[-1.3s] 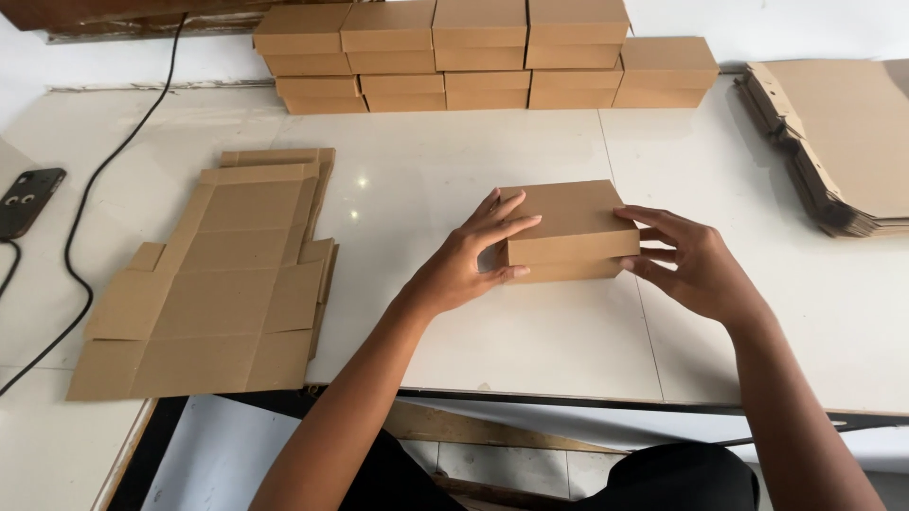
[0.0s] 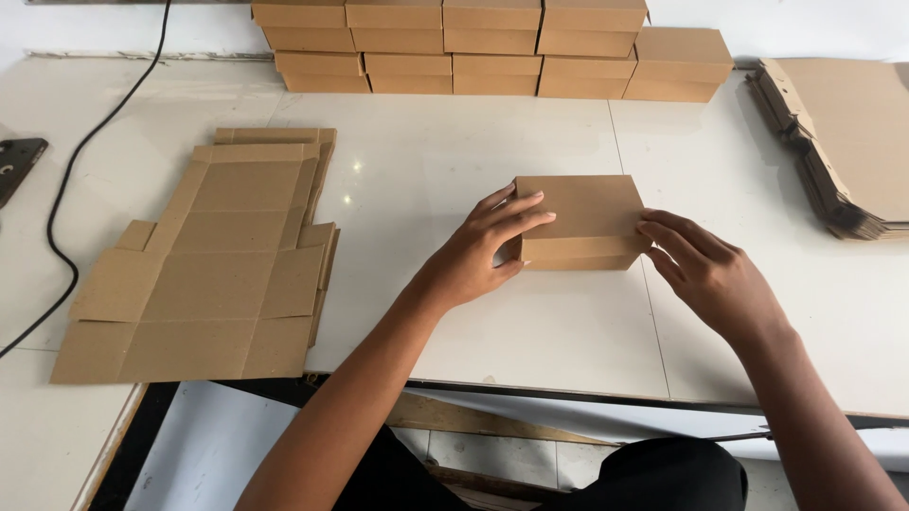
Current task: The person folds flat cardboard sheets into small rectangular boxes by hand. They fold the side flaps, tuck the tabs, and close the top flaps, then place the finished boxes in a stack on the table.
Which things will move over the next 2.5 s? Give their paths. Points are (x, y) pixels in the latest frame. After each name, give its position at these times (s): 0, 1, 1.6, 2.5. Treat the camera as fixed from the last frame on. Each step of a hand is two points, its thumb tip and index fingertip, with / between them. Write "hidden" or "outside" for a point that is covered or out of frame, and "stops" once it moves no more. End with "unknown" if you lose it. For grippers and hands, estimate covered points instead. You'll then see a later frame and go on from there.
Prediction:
small brown cardboard box: (578, 221) (574, 204) (572, 198) (747, 17)
left hand: (518, 258)/(550, 219) (513, 224)/(509, 172) (505, 225)/(495, 207) (577, 181)/(576, 169)
right hand: (656, 252)/(646, 226) (636, 243)/(642, 204) (624, 235)/(635, 148) (774, 44)/outside

